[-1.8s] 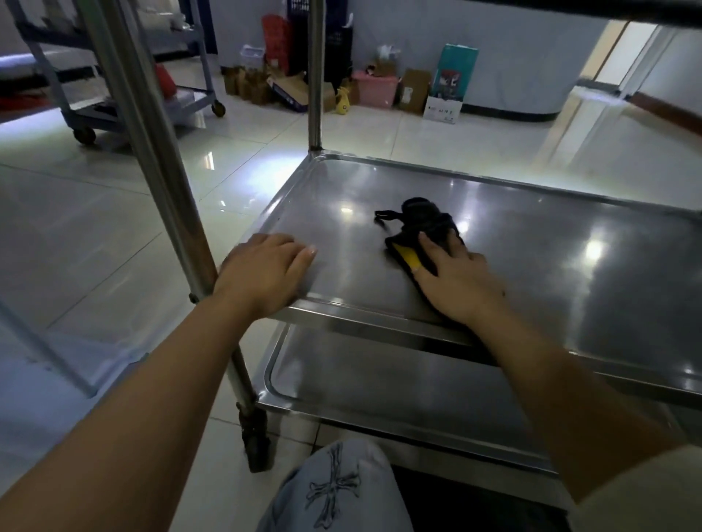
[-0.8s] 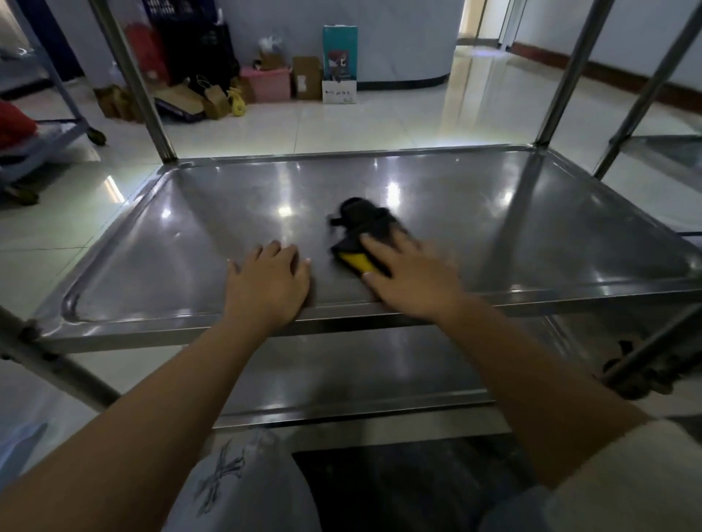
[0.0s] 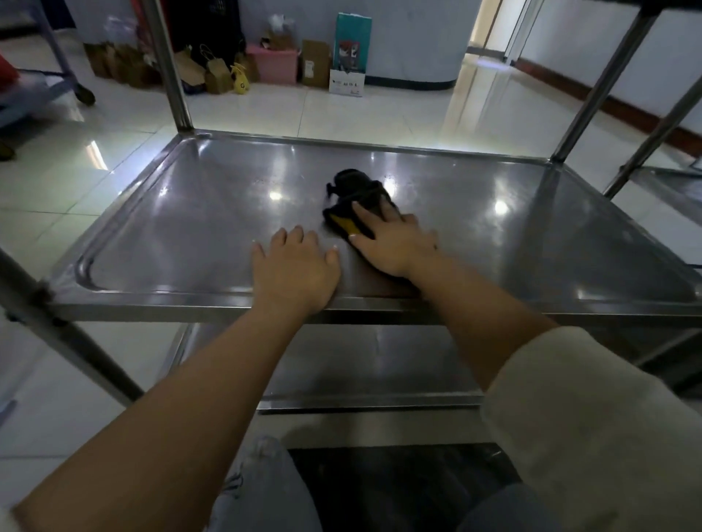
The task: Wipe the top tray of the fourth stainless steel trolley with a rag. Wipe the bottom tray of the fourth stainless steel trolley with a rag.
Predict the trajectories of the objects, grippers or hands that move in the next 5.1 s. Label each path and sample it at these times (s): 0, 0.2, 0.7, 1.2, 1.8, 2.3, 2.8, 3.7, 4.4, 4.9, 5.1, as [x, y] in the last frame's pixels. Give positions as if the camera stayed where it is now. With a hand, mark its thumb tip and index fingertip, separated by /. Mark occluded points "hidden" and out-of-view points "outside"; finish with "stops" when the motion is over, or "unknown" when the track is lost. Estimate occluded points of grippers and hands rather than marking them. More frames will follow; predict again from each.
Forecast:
dark grey and yellow rag: [358, 205] [354, 216] [491, 252] [536, 383] [427, 366] [507, 348] [443, 331] [423, 348] [258, 350] [318, 316] [219, 337]
left hand: [330, 244]/[311, 241] [332, 243]/[314, 242] [357, 261]/[334, 280] [450, 405]/[461, 372] [399, 391]/[385, 359] [403, 394]/[384, 360] [404, 394]/[384, 361] [304, 386]/[295, 354] [253, 392]/[221, 355] [249, 392]/[192, 364] [250, 392]/[189, 365]
right hand: [349, 234]/[356, 204] [358, 245]/[358, 211] [512, 285]/[502, 245] [583, 429]/[561, 382] [438, 396]/[433, 363] [496, 363]/[509, 347] [448, 350]/[445, 329] [429, 370]/[428, 345] [272, 375]/[264, 348] [316, 332]/[319, 311] [224, 356]/[219, 335]

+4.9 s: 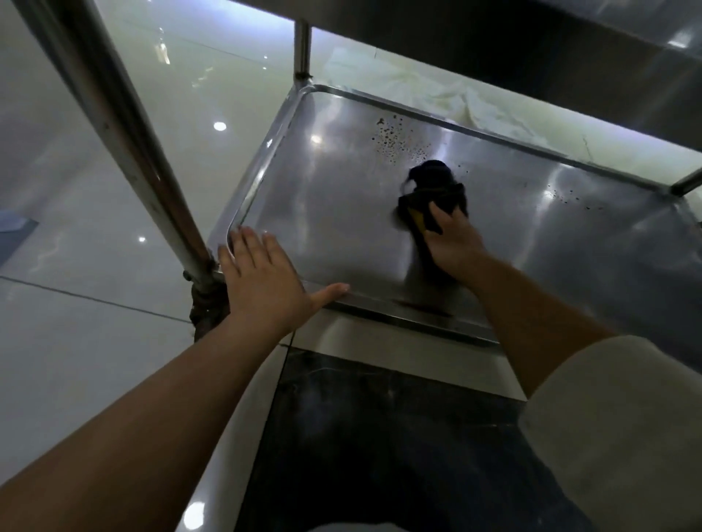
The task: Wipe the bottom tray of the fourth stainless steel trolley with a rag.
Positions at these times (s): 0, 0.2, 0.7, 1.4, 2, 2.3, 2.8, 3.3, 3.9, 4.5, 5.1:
dark grey and yellow rag: [432, 208] [302, 197] [404, 213] [410, 211] [473, 252] [657, 296] [696, 319] outside hidden hidden hidden
left hand: [346, 279]/[262, 225] [346, 279]/[259, 223] [351, 287]/[242, 229] [327, 289]/[263, 236] [438, 275]/[402, 234] [536, 325]/[502, 259] [556, 330]/[506, 263] [660, 459]/[637, 314] unknown
right hand: [426, 228]/[432, 202] [306, 226]/[302, 196] [408, 245]/[407, 213] [415, 241]/[412, 213] [490, 286]/[474, 257] [666, 339]/[662, 303] [685, 360]/[692, 323] outside unknown

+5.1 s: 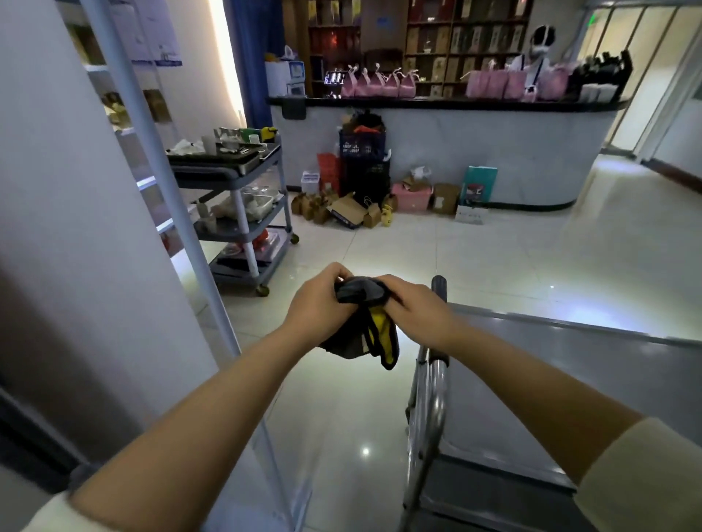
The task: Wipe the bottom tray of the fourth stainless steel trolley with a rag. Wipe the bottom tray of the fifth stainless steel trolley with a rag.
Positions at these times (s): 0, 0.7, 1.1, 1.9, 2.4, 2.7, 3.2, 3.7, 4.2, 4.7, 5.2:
dark grey and yellow rag: [362, 320] [412, 265] [417, 255] [403, 218] [430, 205] [467, 190] [530, 198] [583, 229] [626, 251] [619, 296] [548, 388]
left hand: [362, 293]/[355, 285] [385, 277]/[392, 265] [387, 262]/[398, 259] [397, 218]/[393, 222] [427, 196]/[434, 198] [464, 184]/[472, 186] [533, 190]/[526, 199] [589, 222]/[590, 228] [629, 240]/[634, 255] [633, 300]/[636, 305] [562, 390]/[564, 392]
right hand: [381, 295]/[365, 284] [437, 242]/[424, 237] [441, 231]/[432, 229] [426, 211]/[421, 209] [441, 216]/[436, 213] [481, 198]/[489, 189] [537, 202]/[540, 200] [589, 231]/[593, 230] [629, 257]/[635, 256] [605, 296]/[615, 290] [539, 391]/[543, 397]

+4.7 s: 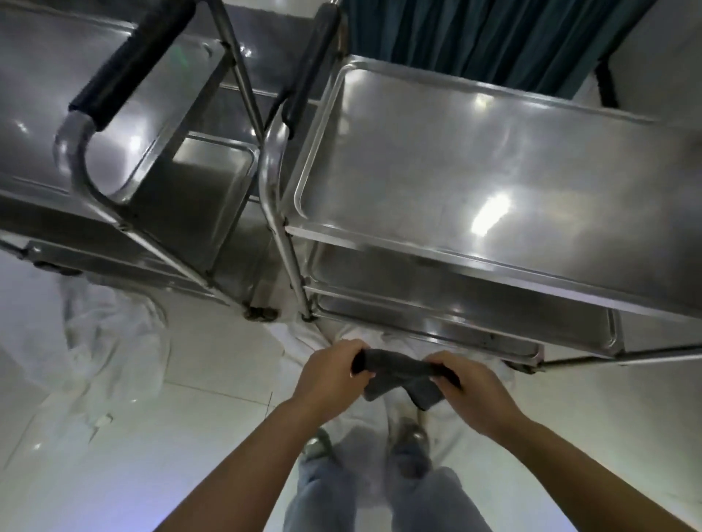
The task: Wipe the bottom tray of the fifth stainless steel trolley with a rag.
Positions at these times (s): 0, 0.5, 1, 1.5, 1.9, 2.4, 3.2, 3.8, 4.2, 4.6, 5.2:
dark grey and yellow rag: [401, 375] [402, 357] [405, 335] [395, 328] [381, 321] [371, 315] [393, 298] [346, 281] [383, 272] [396, 312] [441, 316]
left hand: [370, 367]/[371, 355] [387, 351]/[384, 349] [391, 323]/[391, 319] [376, 309]/[367, 295] [357, 310]/[324, 292] [346, 308]/[326, 291] [347, 301]/[327, 288] [358, 313]/[327, 287] [358, 314]/[329, 287] [364, 317]/[338, 285] [397, 320]/[383, 294]
right hand: [432, 376]/[421, 377] [418, 350]/[412, 345] [423, 328]/[417, 324] [390, 338]/[392, 319] [373, 324]/[371, 307] [364, 318]/[361, 301] [382, 298]/[387, 281] [337, 283]/[330, 270] [371, 269]/[376, 255] [385, 312]/[390, 295] [428, 308]/[442, 297]

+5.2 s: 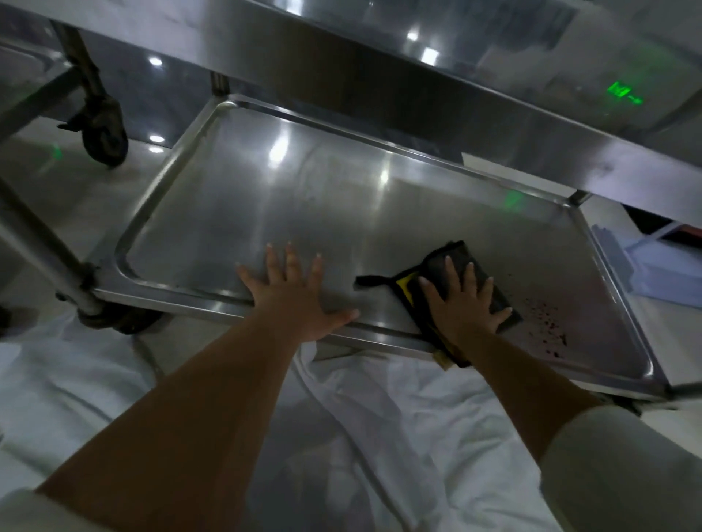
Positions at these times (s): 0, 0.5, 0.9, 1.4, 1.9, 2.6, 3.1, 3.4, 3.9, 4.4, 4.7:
dark grey and yellow rag: [452, 298] [460, 302] [430, 303] [413, 305] [344, 284] [329, 288] [411, 317] [447, 306] [452, 303] [487, 266] [486, 321]
left hand: [355, 308]/[316, 249] [364, 323]/[323, 244] [331, 332]/[296, 245] [332, 328]/[298, 253] [200, 323]/[160, 227] [208, 288]/[158, 221] [327, 285]/[306, 255] [373, 286]/[356, 256] [399, 279]/[381, 250] [397, 280]/[384, 252] [414, 288]/[392, 253]
right hand: [423, 279]/[447, 258] [435, 308]/[440, 268] [398, 308]/[409, 264] [382, 310]/[396, 264] [305, 285]/[326, 241] [287, 296]/[311, 245] [383, 318]/[395, 280] [433, 307]/[433, 271] [433, 309]/[429, 272] [468, 250]/[480, 232] [470, 322]/[469, 285]

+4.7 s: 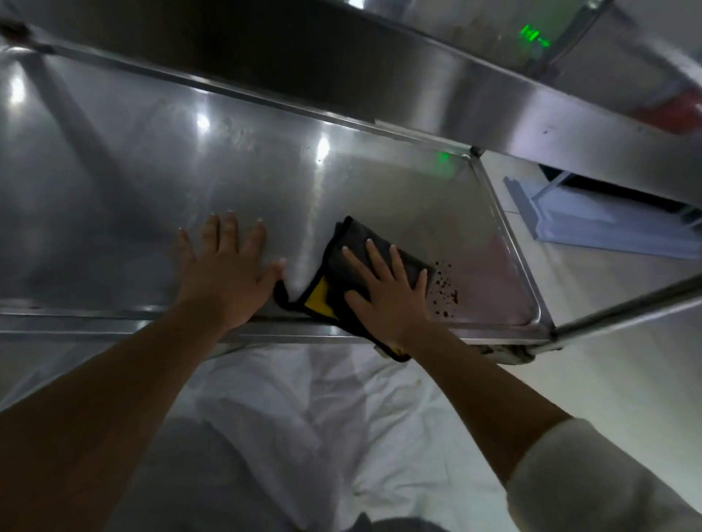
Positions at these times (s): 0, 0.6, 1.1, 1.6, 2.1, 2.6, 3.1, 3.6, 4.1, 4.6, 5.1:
dark grey and yellow rag: [364, 285] [429, 244] [398, 287] [467, 302] [488, 311] [411, 313] [364, 301] [371, 292] [487, 284] [379, 242] [311, 218]
left hand: [279, 258]/[257, 220] [287, 265]/[264, 224] [291, 265]/[263, 221] [320, 282]/[268, 222] [372, 307]/[324, 250] [339, 302]/[320, 248] [309, 305]/[293, 251] [307, 307]/[287, 257] [306, 305]/[289, 254] [303, 304]/[249, 247] [306, 303]/[259, 237]
right hand: [346, 289]/[346, 248] [417, 227]/[424, 207] [365, 288]/[381, 249] [434, 295]/[457, 268] [485, 323]/[478, 286] [406, 322]/[399, 285] [341, 305]/[342, 266] [347, 297]/[358, 258] [462, 270]/[482, 254] [370, 251]/[362, 212] [291, 228]/[282, 193]

